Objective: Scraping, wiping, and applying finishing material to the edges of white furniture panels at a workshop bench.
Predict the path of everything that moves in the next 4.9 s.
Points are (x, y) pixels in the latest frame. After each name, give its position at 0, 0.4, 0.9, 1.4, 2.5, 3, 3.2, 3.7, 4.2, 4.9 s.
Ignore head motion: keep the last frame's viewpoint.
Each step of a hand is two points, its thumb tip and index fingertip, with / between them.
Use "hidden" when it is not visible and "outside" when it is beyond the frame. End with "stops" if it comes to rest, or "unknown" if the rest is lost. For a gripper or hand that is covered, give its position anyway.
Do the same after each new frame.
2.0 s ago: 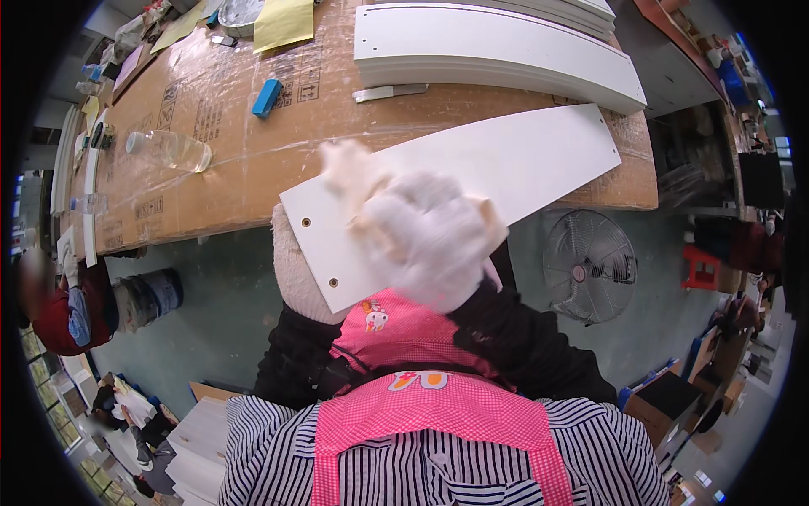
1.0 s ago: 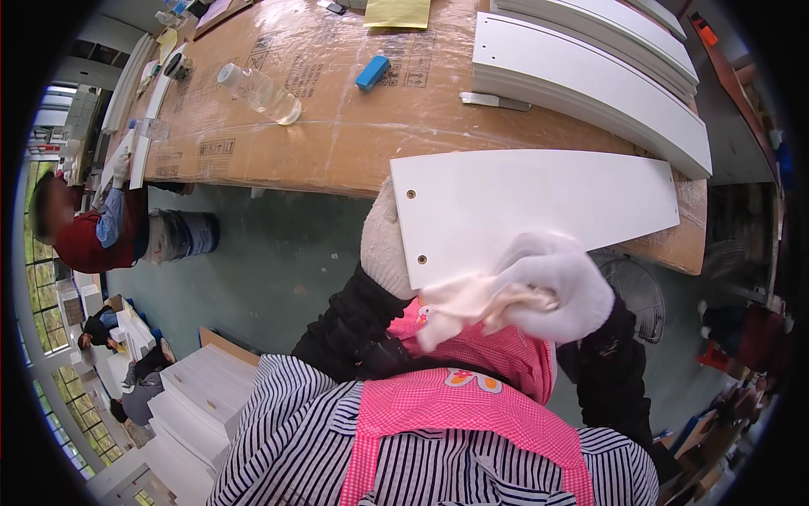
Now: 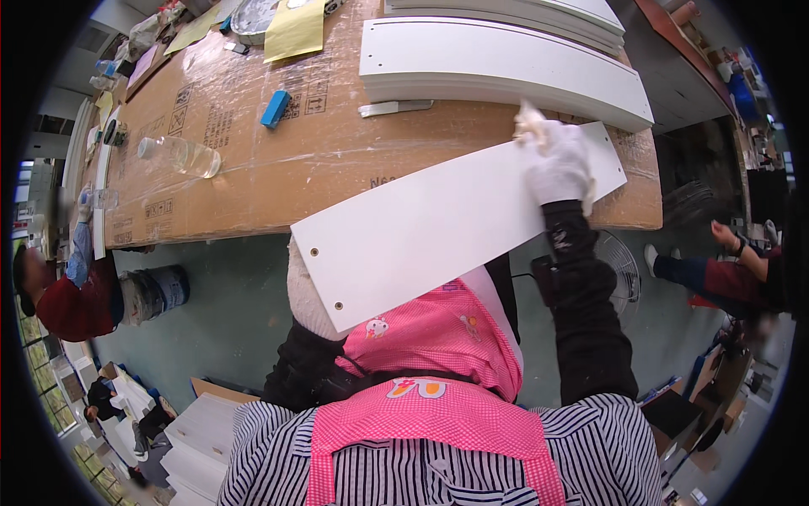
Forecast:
white furniture panel: (461, 215) (468, 214) (484, 193) (494, 177) (462, 235) (438, 193) (453, 186) (455, 197) (405, 202) (406, 191)
cream wiping cloth: (533, 130) (496, 152) (412, 216) (472, 183) (251, 292) (602, 148) (617, 141) (630, 147) (574, 155) (574, 155)
flat metal scraper blade: (396, 108) (396, 108) (396, 108) (396, 108) (396, 108) (396, 108) (396, 108) (396, 108) (394, 108) (319, 181)
left hand: (296, 237)/(340, 214) (264, 256)/(297, 232) (255, 240)/(291, 220) (251, 243)/(289, 221) (215, 265)/(250, 217) (269, 208)/(316, 183) (278, 209)/(314, 184) (300, 214)/(333, 195) (304, 231)/(323, 219) (322, 241)/(356, 228)
right hand: (527, 136)/(536, 130) (490, 164)/(493, 154) (422, 229)/(423, 217) (462, 220)/(463, 200) (274, 342)/(247, 333) (605, 161)/(609, 151) (619, 153)/(621, 147) (616, 150)/(620, 143) (415, 113)/(419, 111) (338, 190)/(330, 179)

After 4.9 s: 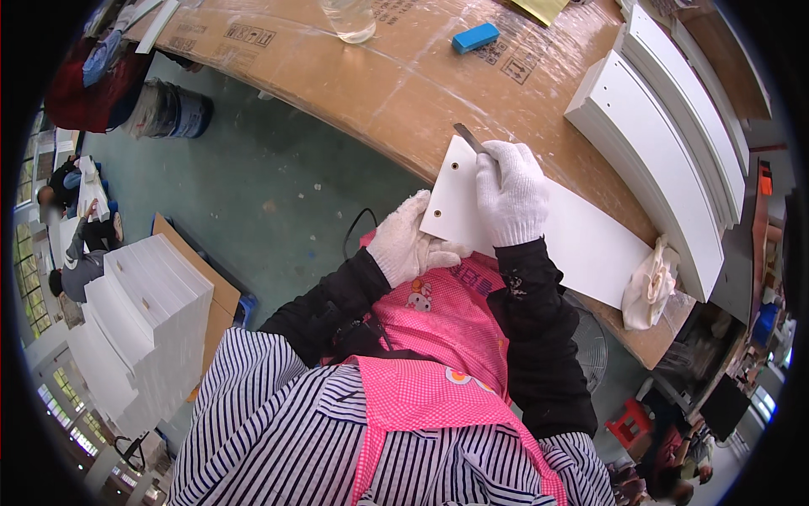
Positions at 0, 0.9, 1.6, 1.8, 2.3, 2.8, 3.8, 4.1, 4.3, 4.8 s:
white furniture panel: (565, 234) (555, 212) (560, 216) (560, 216) (579, 236) (564, 269) (601, 348) (543, 288) (542, 244) (612, 153)
cream wiping cloth: (650, 286) (650, 286) (650, 286) (650, 286) (650, 286) (671, 299) (644, 275) (651, 286) (654, 280) (644, 293)
flat metal scraper blade: (471, 140) (456, 174) (485, 175) (433, 212) (630, 256) (668, 304) (631, 271) (661, 295) (663, 293) (653, 306)
left hand: (419, 190)/(457, 201) (467, 229)/(477, 233) (382, 182)/(405, 206) (371, 151)/(410, 185) (445, 195)/(445, 211) (325, 204)/(352, 167) (429, 265)/(467, 280) (474, 221)/(466, 156) (510, 294)/(517, 262) (627, 245)/(623, 221)
right hand: (484, 165)/(485, 149) (468, 204)/(457, 173) (473, 218)/(461, 200) (463, 230)/(446, 219) (616, 266)/(621, 262) (663, 301)/(660, 306) (629, 285)/(645, 260) (655, 284)/(651, 287) (656, 283)/(652, 287) (651, 295)/(646, 297)

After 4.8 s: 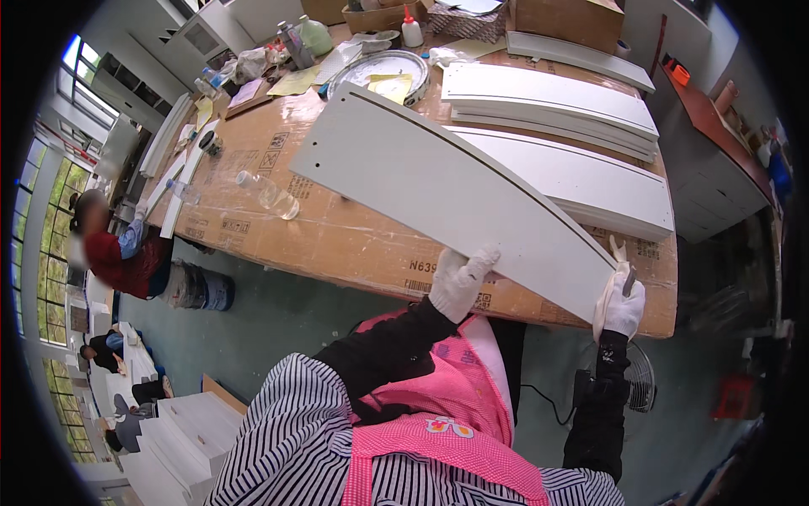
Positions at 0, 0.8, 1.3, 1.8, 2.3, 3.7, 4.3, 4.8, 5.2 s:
white furniture panel: (474, 196) (571, 99) (511, 80) stops
white furniture panel: (588, 177) (588, 177) (588, 177) (579, 178) (506, 277) (483, 278) (486, 278) (485, 276) (472, 276)
cream wiping cloth: (612, 278) (604, 280) (607, 282) (605, 285) (625, 295) (599, 275) (659, 282) (651, 284) (651, 284)
flat metal scraper blade: (628, 282) (611, 303) (611, 303) (616, 292) (670, 286) (629, 265) (619, 257) (640, 254) (625, 258)
left hand: (495, 251)/(491, 238) (572, 71)/(554, 73) (580, 132)/(583, 105) (534, 209)/(559, 158) (464, 301)/(494, 236) (326, 275)/(335, 255) (328, 274)/(338, 291) (340, 268)/(352, 288) (345, 266)/(356, 294)
right hand: (620, 274)/(621, 279) (601, 298)/(613, 292) (600, 297)/(615, 291) (610, 287)/(621, 283) (647, 275)/(648, 273) (618, 265)/(626, 258) (622, 257)/(621, 256) (635, 257)/(637, 256) (619, 262)/(628, 257)

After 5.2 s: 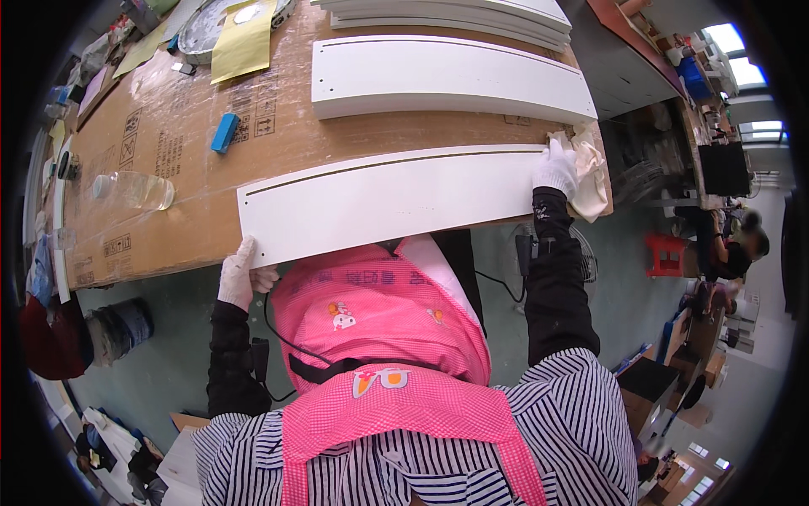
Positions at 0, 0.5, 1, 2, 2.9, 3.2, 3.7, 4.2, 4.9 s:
white furniture panel: (402, 196) (386, 192) (354, 198) (346, 201) (270, 233) stops
flat metal scraper blade: (549, 144) (434, 146) (263, 177) (252, 224) (276, 198) (263, 255) (289, 268) (310, 231) (564, 196)
left hand: (245, 234)/(269, 260) (259, 236)/(273, 273) (263, 235)/(275, 271) (292, 266)/(298, 260) (237, 212)/(240, 183) (249, 212)/(253, 183) (250, 214)/(254, 186) (254, 230)/(246, 186) (246, 233)/(238, 183)
right hand: (542, 149)/(550, 143) (345, 191)/(345, 153) (260, 200)/(255, 180) (269, 231)/(250, 225) (285, 204)/(266, 193) (289, 244)/(268, 252) (316, 246)/(289, 266) (321, 242)/(305, 217) (560, 206)/(568, 191)

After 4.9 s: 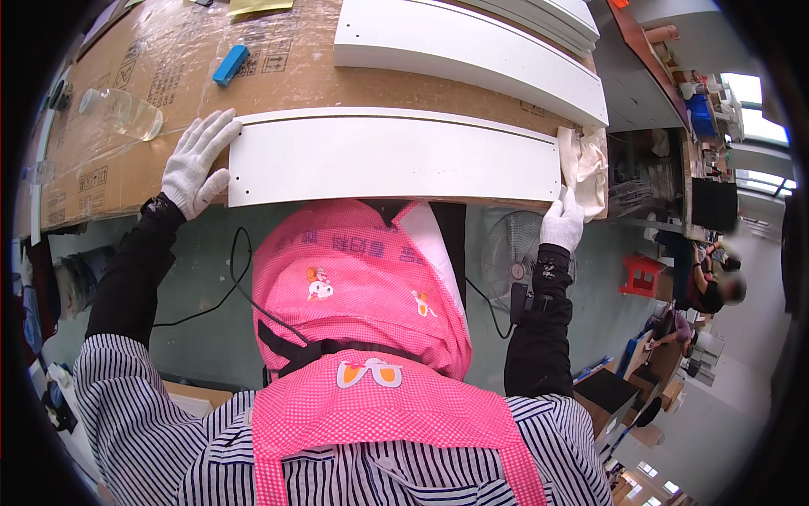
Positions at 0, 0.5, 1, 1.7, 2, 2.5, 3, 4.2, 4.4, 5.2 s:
white furniture panel: (398, 154) (398, 154) (375, 159) (340, 170) (338, 169) (351, 161) (397, 155) stops
flat metal scraper blade: (564, 192) (539, 180) (521, 162) (518, 122) (478, 124) (504, 213) (480, 162) (431, 115) (400, 115) (269, 132)
left hand: (232, 174)/(233, 121) (294, 206)/(303, 139) (333, 203)/(357, 116) (278, 213)/(286, 121) (275, 211)/(285, 120) (288, 202)/(299, 115) (318, 157)/(303, 99) (188, 163)/(183, 129) stops
right hand: (559, 201)/(568, 189) (535, 187)/(541, 172) (516, 174)/(523, 158) (517, 130)/(519, 115) (492, 135)/(480, 119) (511, 228)/(510, 205) (480, 173)/(486, 163) (424, 122)/(427, 103) (304, 142)/(303, 120) (240, 189)/(225, 178)

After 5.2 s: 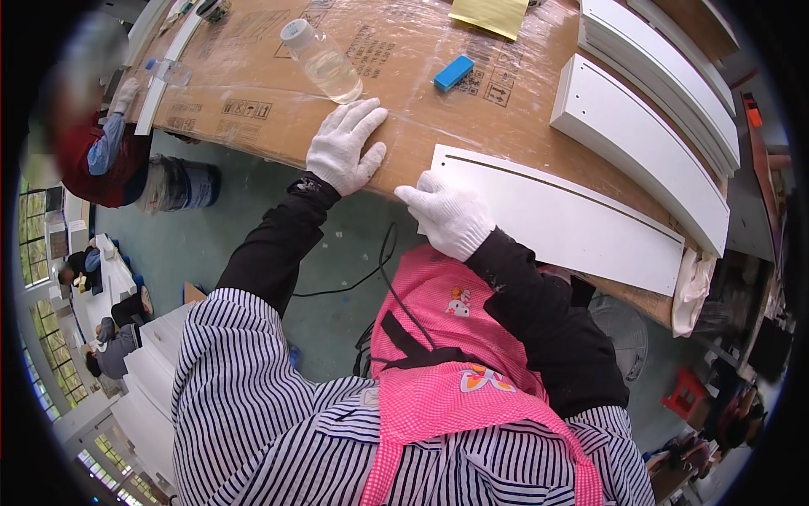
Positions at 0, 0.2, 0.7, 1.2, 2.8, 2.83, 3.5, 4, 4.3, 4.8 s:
white furniture panel: (556, 221) (556, 221) (556, 221) (553, 206) (534, 253) (529, 251) (514, 224) (520, 223) (523, 210) (498, 214)
flat metal scraper blade: (475, 159) (443, 151) (411, 252) (670, 295) hidden hidden hidden (355, 284) (571, 348) (599, 276)
left hand: (380, 146)/(381, 110) (380, 146)/(380, 111) (374, 132)/(375, 106) (614, 263)/(629, 230) (411, 204)/(421, 214) (408, 200)/(420, 210) (309, 145)/(389, 153) (296, 165)/(386, 161) (310, 135)/(407, 152) (335, 150)/(363, 143)
right hand: (425, 196)/(415, 179) (455, 169)/(448, 143) (432, 259)/(418, 243) (682, 298)/(677, 277) (683, 262)/(677, 263) (654, 256)/(646, 257) (675, 250)/(670, 237) (347, 232)/(305, 220) (568, 294)/(555, 336) (623, 241)/(603, 245)

